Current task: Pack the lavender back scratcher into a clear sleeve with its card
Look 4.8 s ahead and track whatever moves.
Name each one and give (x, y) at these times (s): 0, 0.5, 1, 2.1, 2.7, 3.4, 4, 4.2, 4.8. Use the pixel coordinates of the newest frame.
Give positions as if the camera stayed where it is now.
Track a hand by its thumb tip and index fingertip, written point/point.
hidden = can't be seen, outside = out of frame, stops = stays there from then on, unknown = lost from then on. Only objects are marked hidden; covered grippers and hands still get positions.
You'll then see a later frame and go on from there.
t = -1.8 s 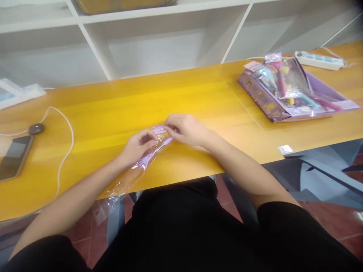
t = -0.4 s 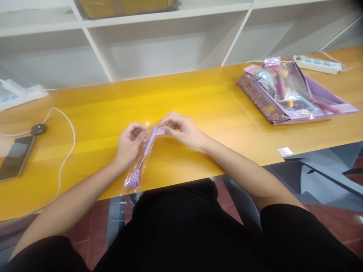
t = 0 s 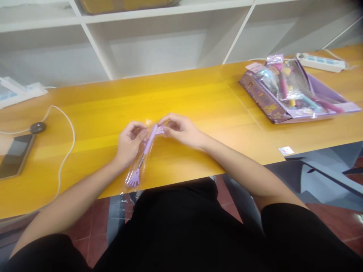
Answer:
lavender back scratcher: (144, 155) (140, 167) (142, 167) (163, 159) (164, 161) (164, 161) (164, 162) (164, 165) (165, 170)
clear plastic sleeve: (137, 169) (138, 171) (139, 169) (164, 163) (165, 168) (167, 169) (166, 170) (166, 172) (167, 178)
left hand: (149, 130)/(145, 130) (149, 130)/(146, 130) (147, 129)/(142, 129) (155, 136)/(151, 135) (153, 134)/(153, 129) (152, 135)/(151, 138) (157, 139)/(149, 132) (157, 140)/(149, 131) (160, 147)/(154, 152)
right hand: (163, 131)/(159, 127) (161, 141)/(154, 139) (158, 136)/(159, 132) (157, 129)/(159, 128) (159, 131)/(157, 130) (161, 133)/(163, 135) (158, 134)/(162, 128) (154, 143)/(159, 140) (157, 150)/(167, 155)

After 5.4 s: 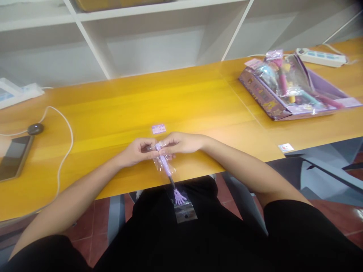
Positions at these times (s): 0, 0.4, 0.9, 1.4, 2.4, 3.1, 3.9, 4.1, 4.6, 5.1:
lavender back scratcher: (169, 173) (169, 173) (169, 172) (169, 172) (169, 173) (169, 173) (169, 173) (168, 172) (164, 146) (153, 113)
clear plastic sleeve: (173, 182) (173, 182) (173, 181) (172, 180) (172, 180) (172, 179) (172, 179) (171, 178) (172, 149) (163, 110)
left hand: (161, 154)/(156, 155) (160, 154)/(154, 154) (160, 153)/(147, 153) (160, 153)/(146, 152) (161, 153)/(145, 152) (159, 156)/(144, 152) (154, 158)/(144, 152) (152, 147)/(148, 145) (139, 124)/(135, 126) (120, 111)/(119, 120)
right hand: (159, 155)/(166, 160) (159, 154)/(167, 158) (160, 154)/(168, 158) (160, 154)/(168, 158) (161, 154)/(170, 157) (162, 154)/(164, 161) (161, 153)/(162, 161) (161, 153)/(165, 160) (160, 142)/(159, 150) (205, 83)/(170, 89)

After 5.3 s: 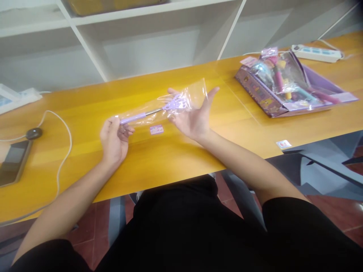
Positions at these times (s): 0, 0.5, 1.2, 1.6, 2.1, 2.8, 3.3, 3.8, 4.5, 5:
lavender back scratcher: (151, 113) (163, 120) (164, 165) (163, 169) (164, 175) (164, 179) stops
clear plastic sleeve: (161, 108) (169, 113) (163, 163) (163, 168) (164, 173) (164, 176) (162, 173) stops
small purple label card: (157, 130) (157, 130) (157, 130) (157, 130) (155, 130) (162, 122) (161, 116) (157, 118) (151, 126) (151, 125)
left hand: (119, 115)/(118, 123) (141, 130)/(140, 137) (143, 129)/(138, 120) (148, 137)/(147, 129) (151, 135)/(148, 132) (152, 136)/(149, 138) (147, 132)/(144, 136) (141, 126)/(139, 135) (147, 133)/(148, 132) (144, 129)/(147, 135)
right hand: (209, 82)/(169, 90) (168, 104)/(166, 110) (155, 162)/(160, 159) (156, 134)/(159, 137) (160, 132)/(157, 126) (162, 127)/(156, 116) (163, 112)/(169, 111) (161, 120)/(165, 118) (155, 127)/(154, 128) (156, 125)/(156, 126)

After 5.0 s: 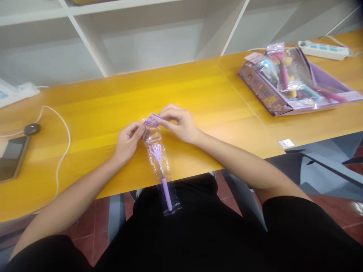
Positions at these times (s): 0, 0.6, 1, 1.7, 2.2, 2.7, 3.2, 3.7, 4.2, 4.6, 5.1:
small purple label card: (152, 122) (153, 120) (153, 118) (152, 119) (152, 121) (152, 125) (154, 130) (153, 130) (153, 134) (151, 136) (150, 138)
right hand: (157, 122)/(157, 123) (157, 121)/(157, 122) (157, 121)/(157, 122) (157, 123)/(157, 123) (156, 124)/(161, 118) (159, 125)/(154, 121) (158, 129)/(154, 127) (159, 127)/(155, 127) (159, 129)/(155, 129) (158, 132)/(156, 132) (157, 135)/(153, 135)

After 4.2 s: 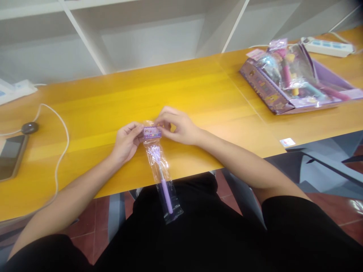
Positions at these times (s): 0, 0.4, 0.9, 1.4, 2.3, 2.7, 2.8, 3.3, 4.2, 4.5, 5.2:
left hand: (145, 126)/(143, 131) (143, 125)/(144, 130) (144, 125)/(141, 130) (142, 125)/(140, 129) (143, 125)/(142, 129) (143, 124)/(148, 130) (144, 124)/(147, 130) (150, 131)/(146, 130) (152, 133)/(147, 130) (152, 134)/(147, 130) (156, 140)/(150, 131)
right hand: (159, 128)/(155, 128) (158, 130)/(155, 130) (157, 134)/(153, 134) (157, 138)/(149, 135) (155, 135)/(148, 118) (155, 133)/(152, 131) (156, 133)/(153, 132) (157, 135)/(154, 136) (158, 140)/(156, 141) (159, 141)/(156, 141) (156, 140)/(157, 134)

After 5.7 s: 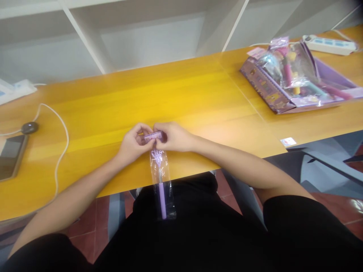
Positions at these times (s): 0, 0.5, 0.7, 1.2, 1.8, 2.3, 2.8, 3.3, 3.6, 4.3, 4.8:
lavender back scratcher: (161, 183) (161, 183) (160, 183) (158, 183) (157, 184) (157, 185) (157, 184) (158, 182) (158, 180) (158, 147) (158, 112)
clear plastic sleeve: (161, 177) (161, 177) (160, 177) (158, 177) (156, 179) (156, 179) (156, 178) (157, 175) (158, 174) (152, 140) (154, 103)
small purple label card: (153, 137) (152, 136) (152, 137) (149, 137) (147, 139) (147, 138) (148, 137) (151, 135) (151, 134) (125, 112) (134, 69)
left hand: (156, 142)/(150, 133) (156, 141)/(150, 134) (156, 140)/(150, 134) (155, 143)/(151, 133) (156, 143)/(150, 134) (157, 144)/(148, 134) (153, 142)/(148, 133) (152, 142)/(148, 132) (149, 145)/(157, 137) (152, 136)/(148, 138) (139, 125)/(143, 128)
right hand: (156, 144)/(160, 140) (157, 143)/(160, 140) (158, 142)/(160, 140) (156, 143)/(161, 142) (154, 143)/(157, 144) (153, 143)/(154, 144) (153, 141)/(158, 141) (155, 138)/(159, 139) (157, 135)/(160, 137) (151, 144)/(148, 142) (155, 114)/(157, 120)

